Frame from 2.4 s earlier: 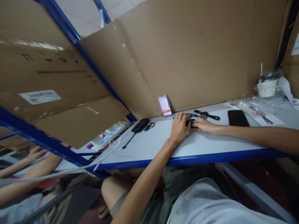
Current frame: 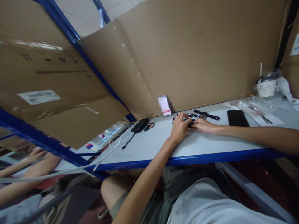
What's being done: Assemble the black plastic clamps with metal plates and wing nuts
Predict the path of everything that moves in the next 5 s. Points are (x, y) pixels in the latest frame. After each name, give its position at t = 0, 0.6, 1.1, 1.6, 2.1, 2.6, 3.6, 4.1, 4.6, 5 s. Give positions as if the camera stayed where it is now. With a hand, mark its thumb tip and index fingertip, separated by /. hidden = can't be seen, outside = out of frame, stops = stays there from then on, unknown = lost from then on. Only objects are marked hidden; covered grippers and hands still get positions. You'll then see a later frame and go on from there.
black strap-shaped clamp: (192, 124) (190, 117) (190, 118) (189, 118) (187, 121) (208, 103) hidden hidden (212, 111) (212, 111)
black strap-shaped clamp: (206, 114) (206, 114) (206, 114) (206, 114) (206, 114) (206, 114) (205, 112) (201, 105) (189, 118) (188, 120)
left hand: (187, 123)/(192, 123) (187, 116)/(187, 118) (190, 117)/(189, 124) (189, 116)/(189, 125) (190, 118)/(189, 128) (186, 113)/(187, 123) (173, 112)/(174, 118) (171, 119)/(171, 120) (175, 124)/(173, 121) (177, 124)/(176, 124)
right hand: (189, 125)/(193, 129) (193, 119)/(195, 123) (192, 121)/(194, 125) (192, 122)/(194, 127) (191, 123)/(194, 129) (211, 102)/(213, 105) (210, 119)/(211, 120) (203, 111)/(204, 114) (192, 126)/(197, 127) (192, 125)/(197, 126)

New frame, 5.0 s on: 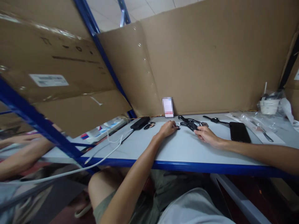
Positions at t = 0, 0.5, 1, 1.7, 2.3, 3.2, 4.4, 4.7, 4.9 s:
black strap-shaped clamp: (191, 126) (193, 124) (194, 125) (196, 123) (196, 123) (202, 119) (199, 120) stops
left hand: (177, 128)/(176, 128) (181, 126)/(178, 125) (184, 130)/(182, 129) (175, 125)/(179, 119) (187, 126)/(189, 124) (187, 124)/(187, 126) (196, 129)/(195, 128) (196, 129)/(194, 128) (195, 126)/(194, 128)
right hand: (193, 132)/(198, 134) (196, 129)/(196, 133) (197, 130)/(197, 132) (198, 129)/(197, 130) (197, 129)/(197, 131) (203, 124)/(202, 126) (199, 126)/(198, 129) stops

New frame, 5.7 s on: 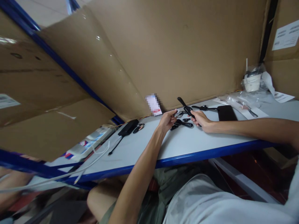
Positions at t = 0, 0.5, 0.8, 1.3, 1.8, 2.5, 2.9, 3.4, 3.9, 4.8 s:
black strap-shaped clamp: (188, 110) (185, 111) (184, 112) (188, 110) (187, 110) (183, 115) stops
small metal plate: (180, 114) (184, 117) (184, 119) (184, 114) (182, 115) (183, 118) (184, 118) (183, 118) (183, 118) hidden
left hand: (178, 109)/(173, 113) (188, 115)/(184, 116) (186, 116)/(182, 114) (186, 114)/(181, 117) (184, 111)/(181, 116) (187, 113)/(185, 119) (187, 112)/(184, 117) (186, 111)/(183, 117) (187, 110)/(184, 118) (171, 125)/(165, 127)
right hand: (191, 111)/(189, 117) (187, 113)/(189, 117) (186, 114)/(188, 118) (190, 113)/(190, 117) (188, 113)/(188, 117) (186, 116)/(188, 121) stops

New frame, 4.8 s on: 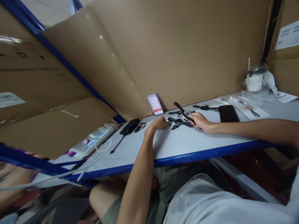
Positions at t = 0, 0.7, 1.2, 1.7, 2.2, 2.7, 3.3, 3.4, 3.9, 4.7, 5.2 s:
left hand: (172, 125)/(166, 127) (177, 111)/(174, 112) (187, 111)/(182, 114) (187, 108)/(186, 118) (185, 111)/(185, 118) (188, 109)/(183, 117) (185, 107)/(183, 115) (181, 105)/(183, 117) (185, 110)/(184, 114) (164, 105)/(165, 109) (163, 123)/(165, 117)
right hand: (189, 116)/(189, 121) (189, 116)/(189, 121) (190, 116)/(190, 120) (189, 115)/(189, 119) (188, 116)/(190, 120) (187, 115)/(190, 121) (185, 114)/(189, 120) (186, 112)/(189, 118) (187, 110)/(190, 116) (191, 111)/(191, 118) (187, 113)/(189, 119)

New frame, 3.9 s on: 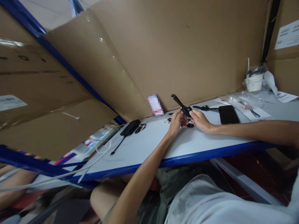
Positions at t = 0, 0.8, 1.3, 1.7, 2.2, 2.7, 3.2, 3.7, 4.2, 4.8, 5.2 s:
black strap-shaped clamp: (185, 110) (186, 110) (185, 113) (184, 114) (183, 115) (188, 114) (188, 117) stops
left hand: (185, 111)/(184, 115) (164, 106)/(165, 110) (163, 124)/(165, 118) (163, 123)/(164, 123) (167, 110)/(166, 110) (188, 113)/(187, 116) (189, 115)/(188, 118) (186, 114)/(188, 115) (186, 115)/(187, 117) (188, 116)/(188, 118) (186, 115)/(188, 115)
right hand: (187, 111)/(190, 117) (191, 112)/(191, 118) (187, 114)/(189, 120) (188, 115)/(190, 121) (188, 116)/(189, 122) (189, 115)/(191, 120) (189, 117)/(190, 122) stops

